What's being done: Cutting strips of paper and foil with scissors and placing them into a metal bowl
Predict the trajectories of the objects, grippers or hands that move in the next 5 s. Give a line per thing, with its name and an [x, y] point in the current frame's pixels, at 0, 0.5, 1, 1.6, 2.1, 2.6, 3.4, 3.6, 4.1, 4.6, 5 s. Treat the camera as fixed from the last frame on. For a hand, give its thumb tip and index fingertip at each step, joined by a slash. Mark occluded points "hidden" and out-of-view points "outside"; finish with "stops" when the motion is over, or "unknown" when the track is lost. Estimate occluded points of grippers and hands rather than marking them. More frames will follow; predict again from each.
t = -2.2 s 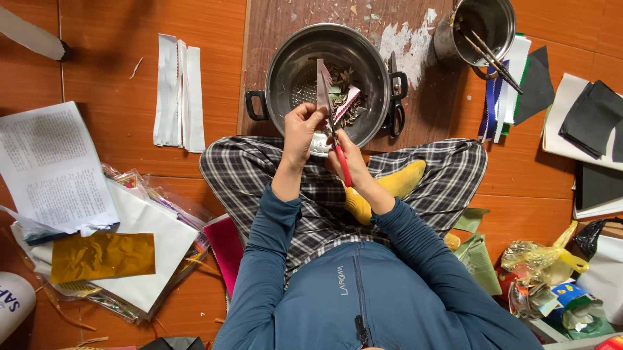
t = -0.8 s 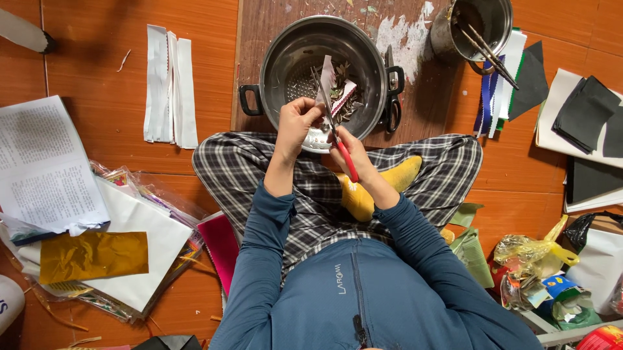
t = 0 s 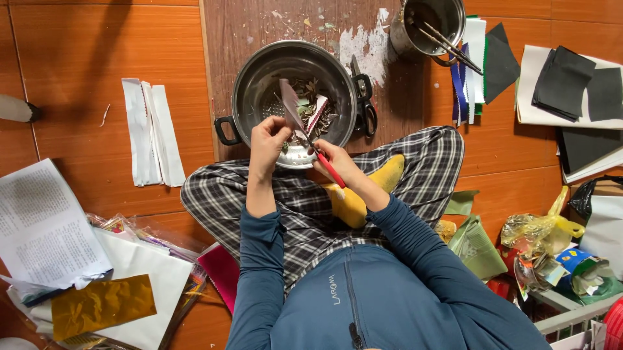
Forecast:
red-handled scissors: [313, 148] [311, 150] [301, 152] [302, 148] [302, 149] [304, 148] [302, 149] [300, 149] [301, 148] stops
folded pale pink paper strip: [290, 104] [246, 96] [263, 95] [273, 100] [277, 102] [281, 102] [269, 100] [273, 101] [278, 101] [284, 101] [278, 96]
left hand: [294, 127]/[293, 127] [262, 110]/[257, 113] [278, 113]/[275, 116] [286, 119]/[286, 123] [285, 122]/[283, 126] [289, 125]/[287, 127] [281, 118]/[281, 122] [285, 120]/[285, 122] [291, 121]/[290, 124] stops
right hand: [312, 165]/[309, 154] [313, 168]/[309, 158] [295, 166]/[290, 155] [300, 161]/[294, 151] [298, 164]/[292, 156] [303, 162]/[297, 154] [298, 164]/[292, 154] [297, 163]/[292, 153] [300, 161]/[293, 151] [304, 161]/[299, 146] [298, 168]/[296, 149]

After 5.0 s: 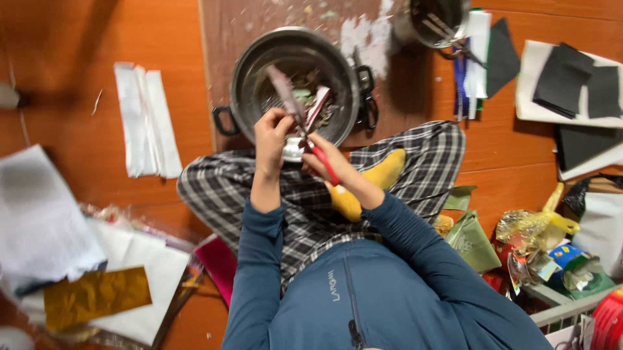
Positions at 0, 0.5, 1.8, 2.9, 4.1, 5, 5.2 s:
red-handled scissors: [308, 141] [308, 142] [317, 103] [317, 102] [307, 136] stops
folded pale pink paper strip: [283, 90] [289, 95] [292, 95] [283, 110] [272, 102] [282, 109] [284, 109]
left hand: [294, 118]/[293, 116] [297, 121]/[294, 123] [299, 117]/[298, 121] [286, 109]/[281, 108] [269, 102]/[265, 106] [284, 111]/[278, 111] [286, 113]/[283, 113]
right hand: [302, 164]/[300, 144] [303, 159]/[298, 150] [302, 122]/[303, 99] [304, 126]/[308, 100] [306, 156]/[301, 136] stops

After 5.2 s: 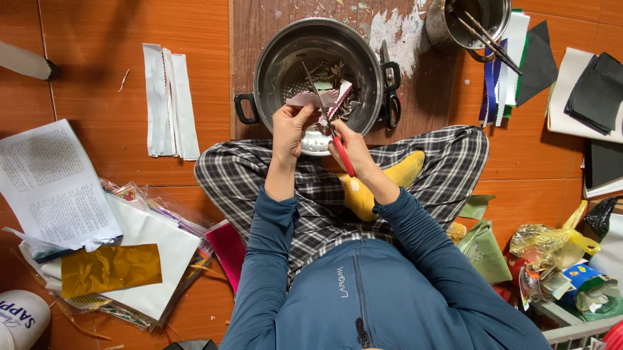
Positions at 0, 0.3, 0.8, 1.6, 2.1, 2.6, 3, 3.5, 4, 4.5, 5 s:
red-handled scissors: [330, 128] [331, 132] [333, 133] [332, 131] [334, 130] [336, 130] [337, 129] [407, 107] [387, 93] [381, 77] [381, 77]
folded pale pink paper strip: [311, 99] [309, 100] [310, 104] [325, 99] [335, 103] [331, 107] [330, 109] [307, 83] [304, 94] [344, 108] [342, 123]
left hand: [314, 104]/[310, 103] [311, 102]/[307, 104] [313, 106]/[308, 107] [309, 98]/[304, 101] [320, 107]/[316, 105] [318, 106]/[314, 105] [319, 106]/[315, 105] [299, 91]/[295, 90] [296, 99]/[290, 96] [337, 108]/[333, 102] [345, 124]/[346, 108]
right hand: [330, 146]/[325, 133] [327, 148]/[324, 136] [333, 151]/[328, 138] [330, 149]/[329, 128] [334, 147]/[328, 132] [327, 146]/[337, 141] [334, 150]/[337, 140] [395, 106]/[394, 105] [378, 101]/[386, 97] [355, 107]/[344, 100] [341, 134]/[347, 118]

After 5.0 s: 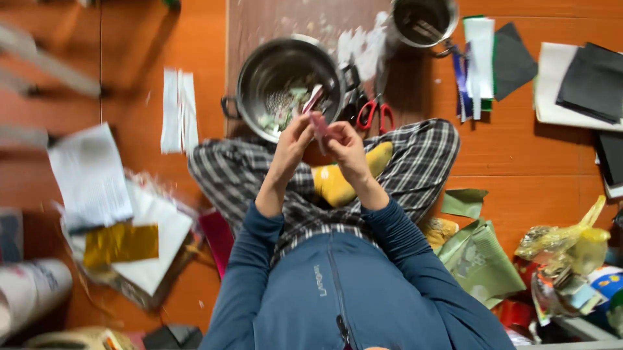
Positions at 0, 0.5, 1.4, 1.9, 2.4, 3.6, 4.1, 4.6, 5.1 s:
folded pale pink paper strip: [319, 129] [312, 139] [308, 159] [315, 163] [309, 166] [363, 145] [380, 163] [383, 161] [378, 155]
yellow plastic bag: [567, 245] [567, 245] [567, 245] [567, 245] [567, 245] [567, 245] [567, 245] [570, 235] [533, 260]
left hand: [315, 126]/[318, 114] [312, 130]/[316, 126] [312, 155]/[317, 148] [322, 165]/[322, 161] [311, 158]/[312, 160] [348, 159]/[353, 148] [380, 159]/[384, 163] [386, 156]/[389, 159] [380, 150]/[381, 159]
right hand: [324, 141]/[328, 127] [317, 142]/[319, 130] [313, 142]/[311, 136] [314, 149]/[316, 133] [315, 147]/[306, 140] [379, 132]/[380, 130] [528, 185]/[537, 177] [514, 224]/[522, 220] [524, 251]/[518, 247]

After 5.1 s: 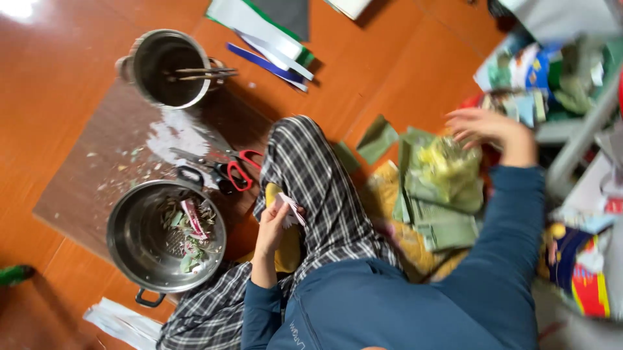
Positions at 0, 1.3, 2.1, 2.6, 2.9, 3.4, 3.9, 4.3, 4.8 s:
folded pale pink paper strip: [289, 208] [290, 215] [283, 209] [287, 211] [283, 212] [281, 213] stops
blue tin of green paper scraps: [550, 74] [351, 70] stops
clear tub of paper pieces: [513, 107] [513, 107] [502, 114] [498, 109] [402, 72] [398, 70] [437, 64] stops
red tin with pink label: [472, 105] [472, 105] [472, 105] [472, 105] [472, 105] [472, 105] [510, 120] [486, 111] [441, 72]
left hand: [285, 205]/[294, 205] [289, 209]/[295, 208] [279, 205]/[288, 204] [284, 206]/[291, 204] [279, 207]/[287, 205] [278, 208]/[285, 207] [276, 208]/[284, 208] [270, 208]/[276, 206] [272, 208]/[278, 206]
right hand: [452, 124]/[448, 119] [348, 103]/[343, 100] [470, 109]/[477, 103] [460, 127]/[459, 114] [387, 97]/[380, 98] [390, 92]/[390, 90] [433, 102]/[446, 84] [427, 125]/[428, 128] [365, 112]/[370, 106]

